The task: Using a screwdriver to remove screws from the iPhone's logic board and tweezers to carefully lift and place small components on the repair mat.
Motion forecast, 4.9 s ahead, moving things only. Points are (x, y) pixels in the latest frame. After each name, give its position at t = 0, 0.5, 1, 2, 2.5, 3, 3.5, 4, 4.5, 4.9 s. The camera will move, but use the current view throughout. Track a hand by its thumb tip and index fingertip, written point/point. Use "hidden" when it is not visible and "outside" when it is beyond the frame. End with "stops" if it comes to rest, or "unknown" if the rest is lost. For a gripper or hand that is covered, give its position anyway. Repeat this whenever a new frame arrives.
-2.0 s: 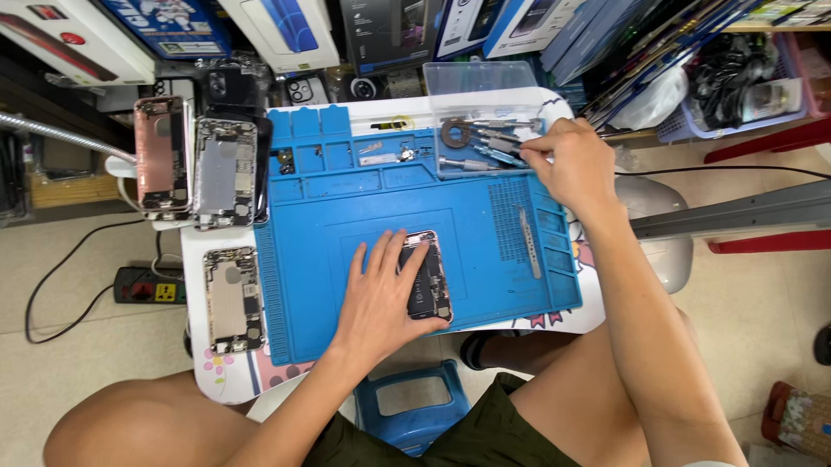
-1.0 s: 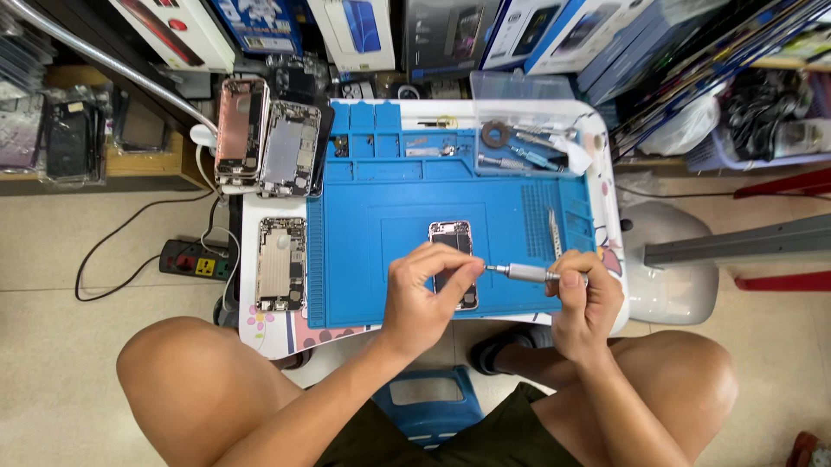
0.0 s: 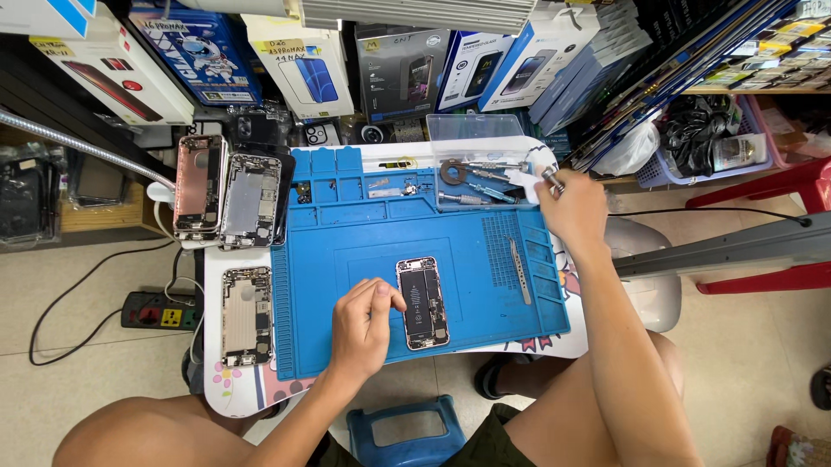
silver precision screwdriver: (553, 182) (457, 291) (509, 272) (483, 292) (534, 262) (476, 289) (541, 171) (547, 176) (462, 247) (456, 243)
small white cleaning cloth: (525, 183) (433, 298) (430, 278) (445, 323) (426, 299) (419, 281) (496, 161) (507, 177) stops
left hand: (382, 279)/(402, 314) (435, 305)/(441, 285) (412, 276)/(432, 281) (437, 303)/(442, 318) (410, 291)/(418, 295) (396, 279)/(428, 285) (432, 312)/(420, 271) (434, 321)/(419, 272) (426, 328)/(409, 264) (430, 328)/(408, 268)
right hand: (541, 188)/(546, 194) (437, 295)/(439, 304) (537, 256)/(490, 270) (497, 274)/(470, 295) (568, 243)/(528, 259) (432, 299)/(436, 267) (517, 166)/(517, 163) (531, 172)/(522, 167) (453, 240)/(455, 246) (446, 248)/(452, 241)

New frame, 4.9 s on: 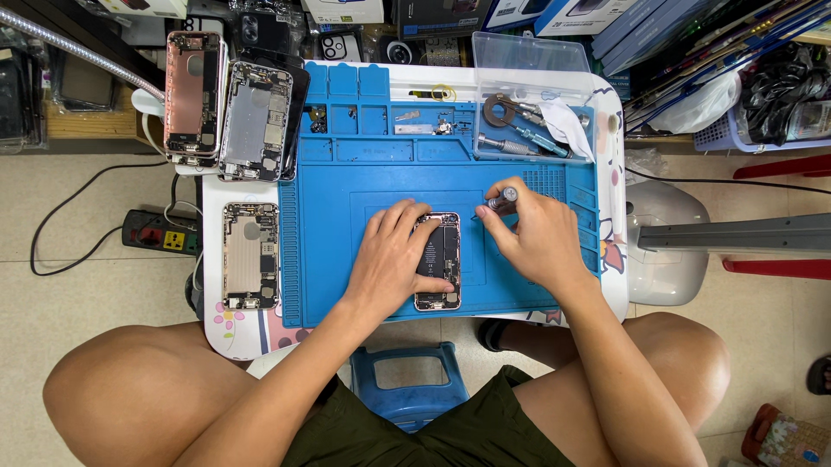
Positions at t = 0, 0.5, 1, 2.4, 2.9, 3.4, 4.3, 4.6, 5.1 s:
silver precision screwdriver: (497, 202) (479, 196) (471, 203) (467, 207) (455, 206) (452, 209) (451, 211) (452, 213) (469, 206)
right hand: (484, 207)/(491, 200) (467, 202)/(489, 169) (462, 209)/(478, 180) (453, 197)/(461, 189) (459, 193)/(463, 195) (460, 194)/(452, 190) (460, 197)/(451, 190) (453, 199)/(453, 189) (461, 215)/(458, 192)

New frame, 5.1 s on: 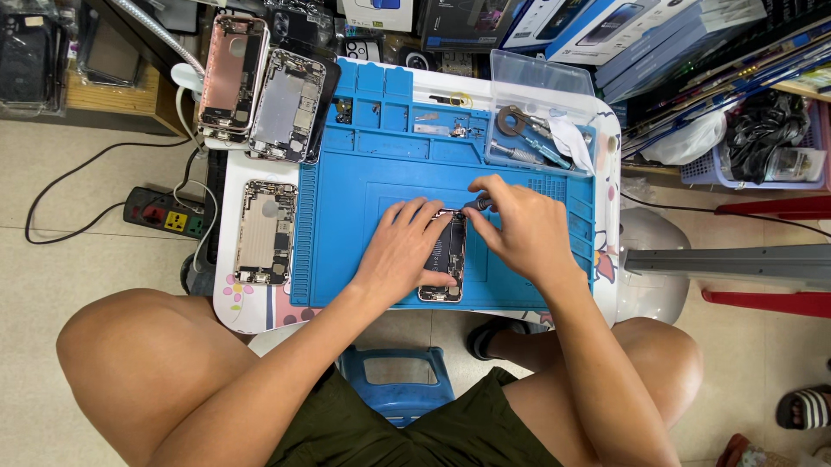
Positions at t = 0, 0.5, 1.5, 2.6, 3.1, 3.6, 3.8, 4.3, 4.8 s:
silver precision screwdriver: (482, 202) (483, 204) (486, 203) (475, 203) (472, 205) (503, 197) (517, 194) (522, 186) (570, 178)
left hand: (451, 285)/(448, 217) (452, 285)/(448, 218) (453, 284)/(449, 219) (453, 284)/(447, 219) (453, 284)/(447, 219) (455, 284)/(449, 218) (455, 286)/(449, 219) (452, 271)/(437, 207) (446, 275)/(431, 208)
right hand: (474, 211)/(473, 189) (472, 211)/(475, 188) (474, 209)/(478, 187) (483, 204)/(472, 191) (479, 199)/(472, 192) (521, 186)/(511, 180) (542, 182)/(531, 181) (540, 180)/(530, 176) (580, 186)/(581, 180)

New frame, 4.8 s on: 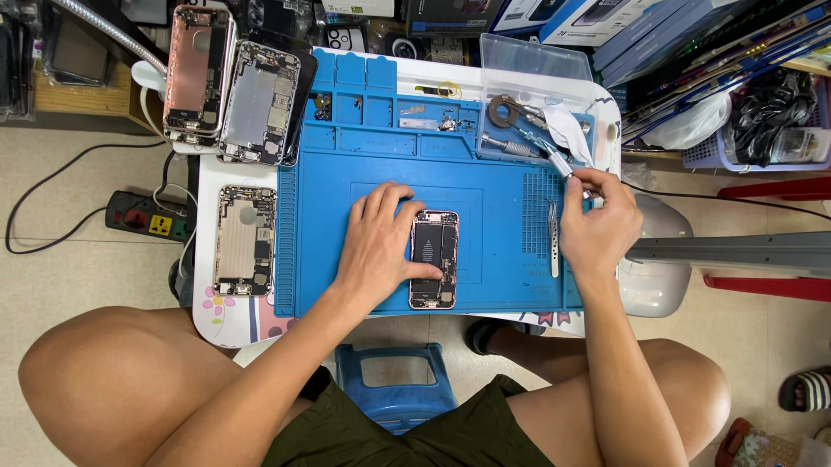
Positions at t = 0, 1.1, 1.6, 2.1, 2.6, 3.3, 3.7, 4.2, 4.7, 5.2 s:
opened rose gold iPhone with black battery: (434, 259) (395, 184) (399, 191) (432, 255) (442, 259) stops
silver precision screwdriver: (566, 171) (548, 187) stops
curved metal tweezers: (553, 240) (553, 240) (553, 240) (553, 240) (553, 240) (549, 250) (548, 255) (573, 244) (523, 201) (506, 210)
left hand: (437, 278)/(420, 208) (388, 192)/(385, 140) (413, 201)/(422, 195) (431, 247)/(423, 220) (387, 193)/(362, 161) (388, 201)/(365, 167) (392, 205)/(353, 161) (386, 205)/(345, 164) (383, 206)/(353, 160) (367, 197)/(348, 167)
right hand: (577, 180)/(577, 173) (522, 207)/(532, 192) (515, 210)/(521, 206) (473, 224)/(454, 217) (459, 236)/(460, 234) (496, 233)/(506, 237) (547, 251)/(565, 269) (586, 263)/(590, 269) (542, 208)/(526, 189) (482, 201)/(480, 205)

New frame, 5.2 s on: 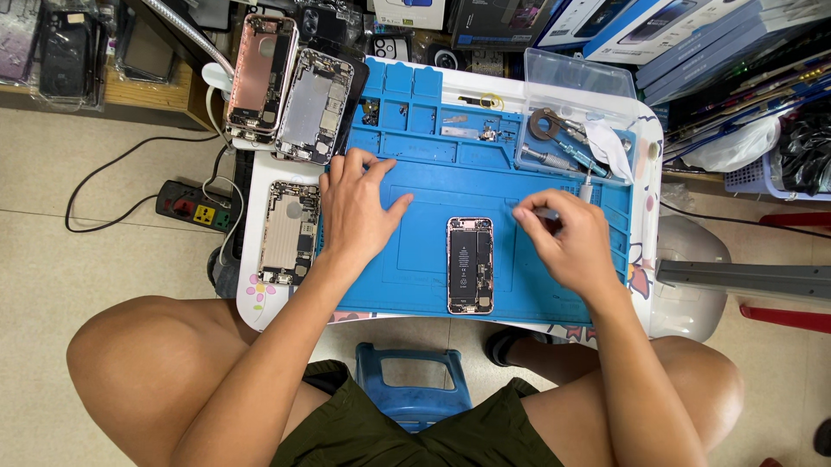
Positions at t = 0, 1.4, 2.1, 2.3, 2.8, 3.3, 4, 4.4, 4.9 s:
curved metal tweezers: (545, 218) (416, 167) (522, 194) (535, 203) (538, 191) stops
left hand: (406, 199)/(389, 168) (402, 202)/(383, 175) (458, 243)/(445, 206) (474, 289)/(458, 231) (467, 294)/(463, 236) stops
right hand: (520, 209)/(517, 212) (420, 165)/(414, 161) (520, 193)/(517, 186) (528, 202)/(522, 197) (520, 188)/(516, 182) stops

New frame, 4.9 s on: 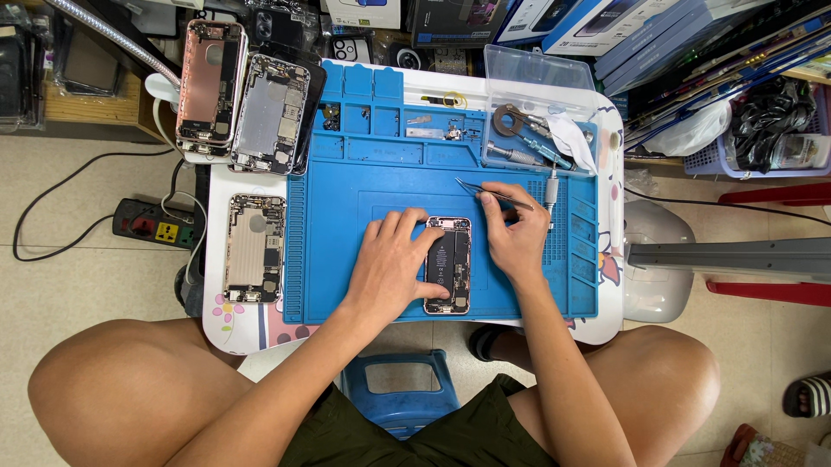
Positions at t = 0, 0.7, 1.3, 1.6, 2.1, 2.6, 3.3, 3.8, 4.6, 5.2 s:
opened rose gold iPhone with black battery: (448, 265) (447, 266) (447, 265) (449, 266) (447, 268) (463, 270) (459, 339) (463, 333) stops
curved metal tweezers: (496, 196) (496, 196) (517, 196) (533, 234) stops
left hand: (444, 299)/(439, 235) (444, 299)/(440, 235) (444, 299)/(439, 236) (444, 299)/(441, 230) (450, 309)/(451, 218) (475, 302)/(457, 204) (464, 309)/(463, 300) (470, 317)/(466, 300) (460, 313)/(464, 297) (470, 316)/(469, 296)
right hand: (486, 189)/(481, 185) (486, 188)/(481, 184) (502, 194)/(500, 185) (508, 242)/(511, 223) (531, 223)/(526, 223) (484, 251)/(481, 263) (486, 304)/(486, 323) (493, 289)/(481, 311) (497, 293)/(475, 310) (490, 296)/(483, 317)

